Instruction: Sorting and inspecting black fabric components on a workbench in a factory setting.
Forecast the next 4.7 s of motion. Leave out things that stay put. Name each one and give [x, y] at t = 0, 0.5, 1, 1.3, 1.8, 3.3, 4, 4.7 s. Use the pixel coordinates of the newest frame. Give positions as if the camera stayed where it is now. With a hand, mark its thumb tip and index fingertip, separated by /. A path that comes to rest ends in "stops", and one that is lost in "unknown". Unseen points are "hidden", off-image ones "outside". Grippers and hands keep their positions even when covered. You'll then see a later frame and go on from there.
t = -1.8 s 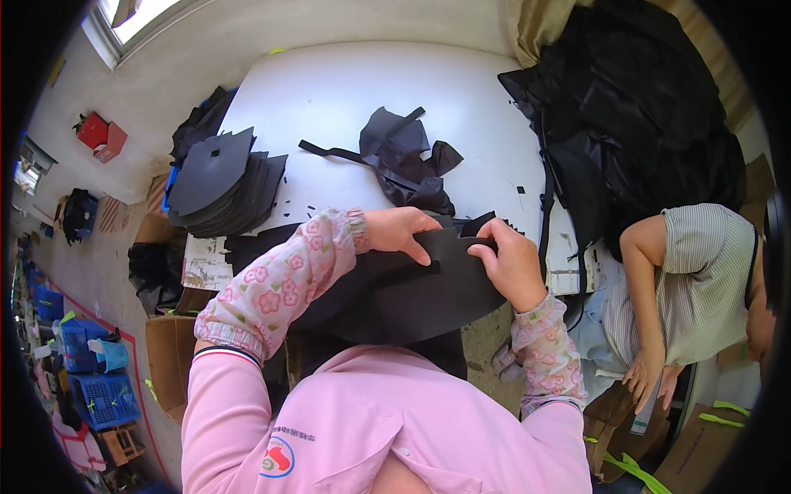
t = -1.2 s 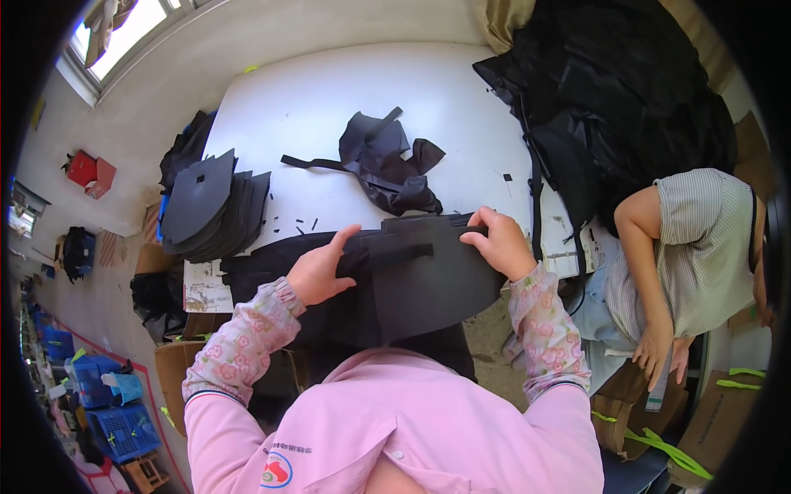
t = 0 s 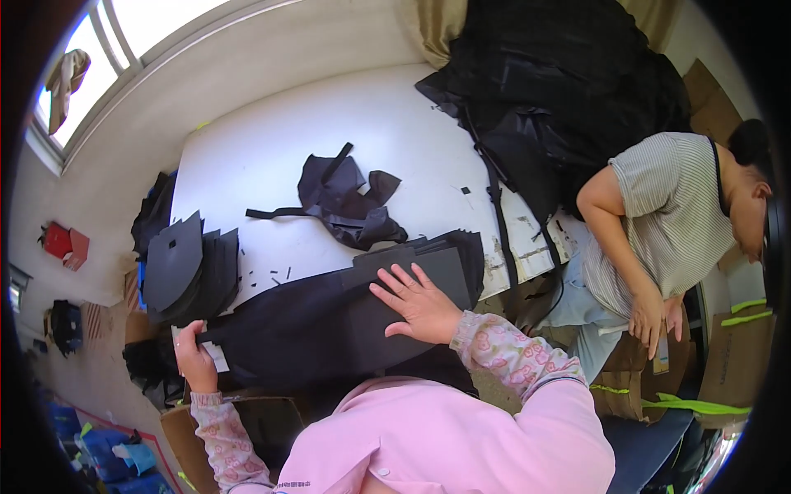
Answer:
black fabric piece with strap: [346, 207] [344, 211] [291, 156] [258, 163] [271, 199] [229, 211] [337, 339] [333, 326]
left hand: [202, 347]/[203, 324] [317, 352]/[293, 317] [277, 253]/[239, 215] [254, 168]/[223, 130] [265, 202]/[245, 162] [199, 262]/[190, 239] [227, 358]/[222, 352] [237, 336]/[229, 334]
right hand: [389, 333]/[375, 286] [381, 240]/[370, 226] [269, 143]/[289, 136] [249, 182]/[234, 144] [296, 93]/[276, 91] [137, 16]/[188, 15] [458, 272]/[462, 271] [397, 341]/[374, 297]

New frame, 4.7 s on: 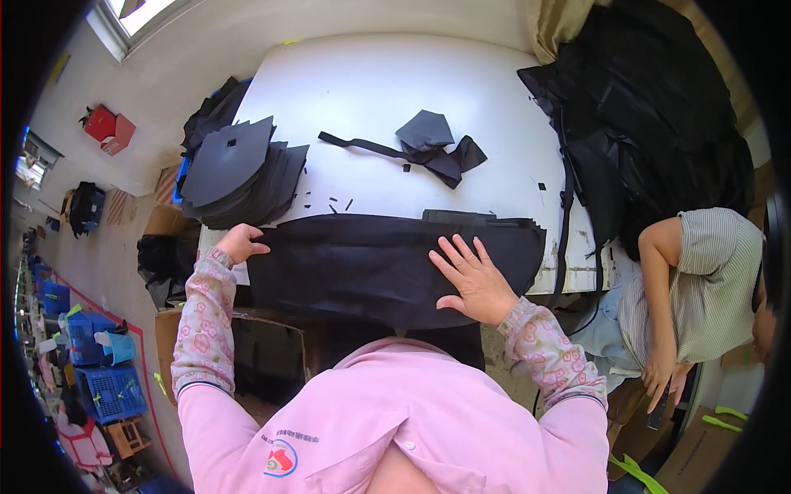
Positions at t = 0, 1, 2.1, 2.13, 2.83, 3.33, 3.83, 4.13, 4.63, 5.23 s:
black fabric piece with strap: [377, 269] [316, 276] [352, 297] [354, 298] [479, 325] [329, 268] [354, 301] stops
dark grey slotted panel: [227, 162] [225, 162] [325, 217] [329, 217] [371, 248] [446, 269] [459, 271] [453, 274] [451, 277] [471, 270]
left hand: [270, 250]/[261, 245] [257, 190]/[234, 168] [275, 265]/[292, 231] [280, 270]/[299, 237] [357, 212]/[360, 205] [178, 215]/[180, 223] [404, 227]/[408, 200] [435, 255]/[449, 236] [435, 254]/[460, 226] [448, 303]/[479, 256]
right hand: [439, 306]/[434, 254] [378, 238]/[372, 234] [367, 200]/[370, 194] [371, 201]/[373, 196] [388, 248]/[364, 233] [471, 234]/[461, 207] [478, 247]/[469, 205] [477, 252]/[468, 209] [479, 250]/[471, 209] [496, 213]/[497, 186]

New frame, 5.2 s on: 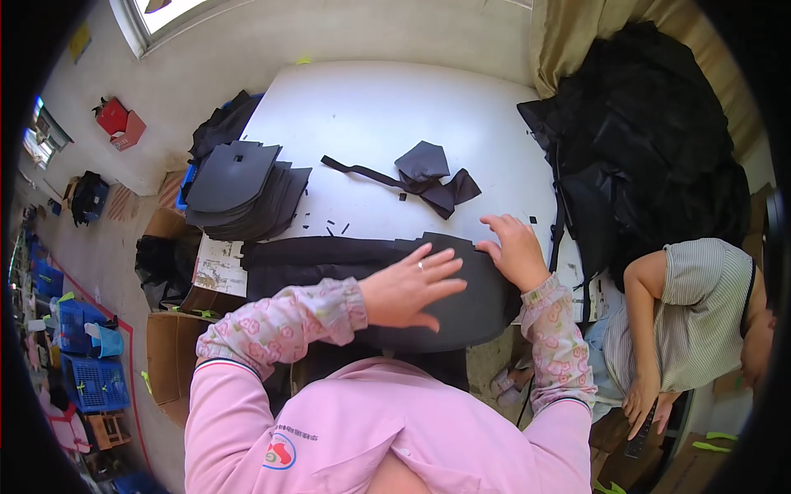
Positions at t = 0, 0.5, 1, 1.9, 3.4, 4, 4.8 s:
black fabric piece with strap: [433, 177] [425, 174] [392, 158] [351, 106] [373, 298] [368, 295] [322, 298]
left hand: [433, 329]/[464, 286] [409, 282]/[420, 253] [366, 170]/[359, 155] [324, 99]/[320, 79] [262, 280]/[258, 276] [246, 266]/[246, 260] [255, 192]/[235, 173]
right hand: [484, 245]/[486, 219] [445, 185]/[445, 179] [447, 99]/[435, 83] [432, 80]/[406, 1] [506, 279]/[513, 268] [429, 344]/[419, 279] [359, 248]/[356, 247]

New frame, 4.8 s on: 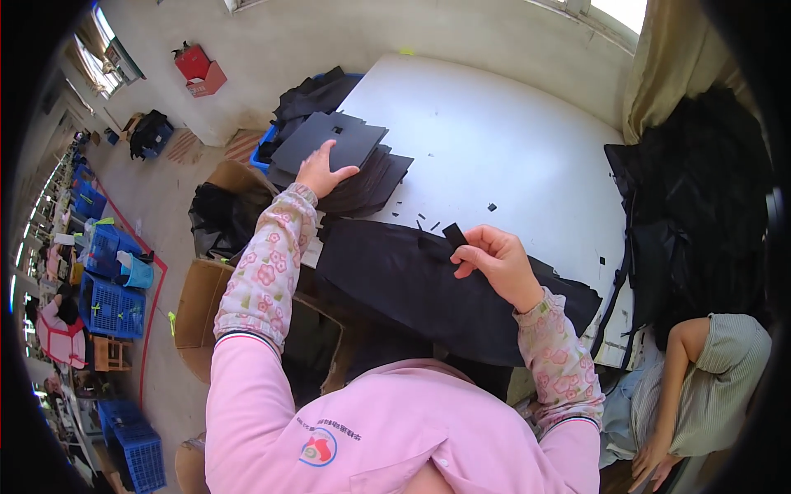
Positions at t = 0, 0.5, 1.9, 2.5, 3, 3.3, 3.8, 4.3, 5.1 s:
black fabric piece with strap: [420, 289] [410, 296] [555, 347] [401, 276] [458, 308] stops
dark grey slotted panel: [329, 144] [330, 146] [473, 271] [516, 316] [526, 316] [518, 318] [521, 320] [516, 321] [524, 310]
left hand: [355, 166]/[337, 141] [342, 179]/[347, 163] [462, 236]/[466, 231] [261, 191]/[257, 203] [505, 279]/[523, 246] [510, 298]/[541, 274] [517, 301]/[548, 270] [510, 302]/[541, 278] [461, 353]/[506, 345]
right hand: [464, 249]/[460, 247] [457, 262]/[456, 261] [491, 261]/[474, 262] [545, 291]/[545, 269] [542, 301]/[549, 261] [546, 304]/[555, 262] [551, 301]/[559, 268] [546, 304]/[554, 271] [590, 310]/[574, 310]

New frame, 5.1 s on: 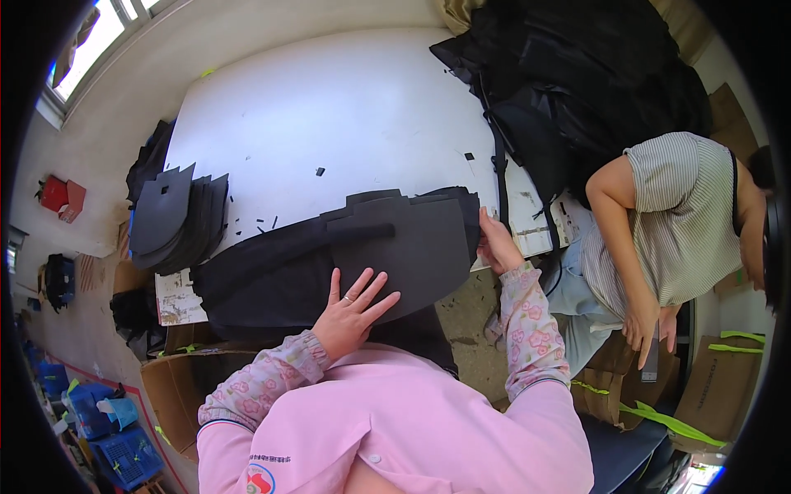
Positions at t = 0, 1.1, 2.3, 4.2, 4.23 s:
black fabric piece with strap: [269, 282] [310, 288] [180, 435] hidden hidden
dark grey slotted panel: [398, 252] [421, 268] [198, 358] [275, 384] [275, 384]
stack of layered black fabric and panels: [336, 269] [368, 272] [191, 379] [280, 402] [280, 402]
left hand: [365, 324]/[398, 295] [266, 294]/[254, 235] [200, 429]/[190, 422] outside outside
right hand: [479, 211]/[464, 219] [469, 270]/[470, 229] [191, 367]/[162, 320] [241, 263]/[228, 268] [238, 267]/[225, 272]

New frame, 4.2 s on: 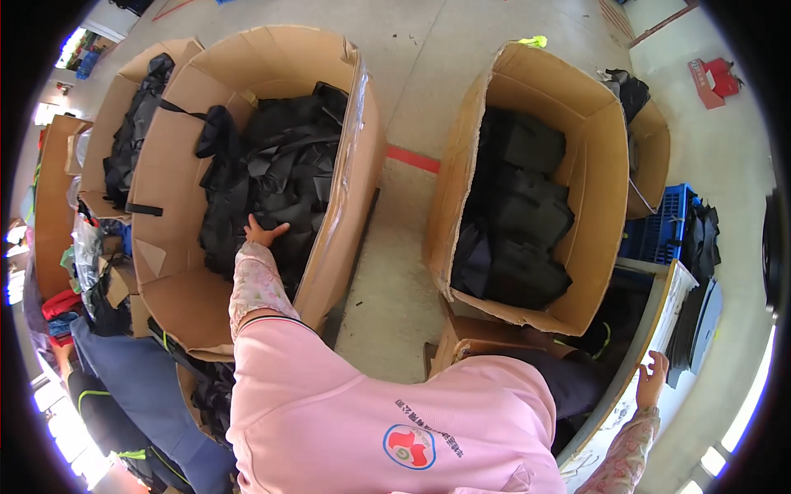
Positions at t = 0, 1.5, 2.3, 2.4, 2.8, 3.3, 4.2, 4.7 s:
bundle of black fabric pieces with straps: [279, 185] [286, 172] [204, 173] [198, 148] [119, 86] hidden hidden [615, 430]
left hand: [286, 228]/[248, 217] [310, 201]/[306, 196] [178, 179]/[167, 183] [157, 171]/[147, 178] unknown
right hand: [646, 368]/[651, 353] [615, 382]/[626, 364] [627, 374]/[634, 360] [627, 376]/[634, 363] [618, 378]/[625, 366] [598, 401]/[644, 361] unknown

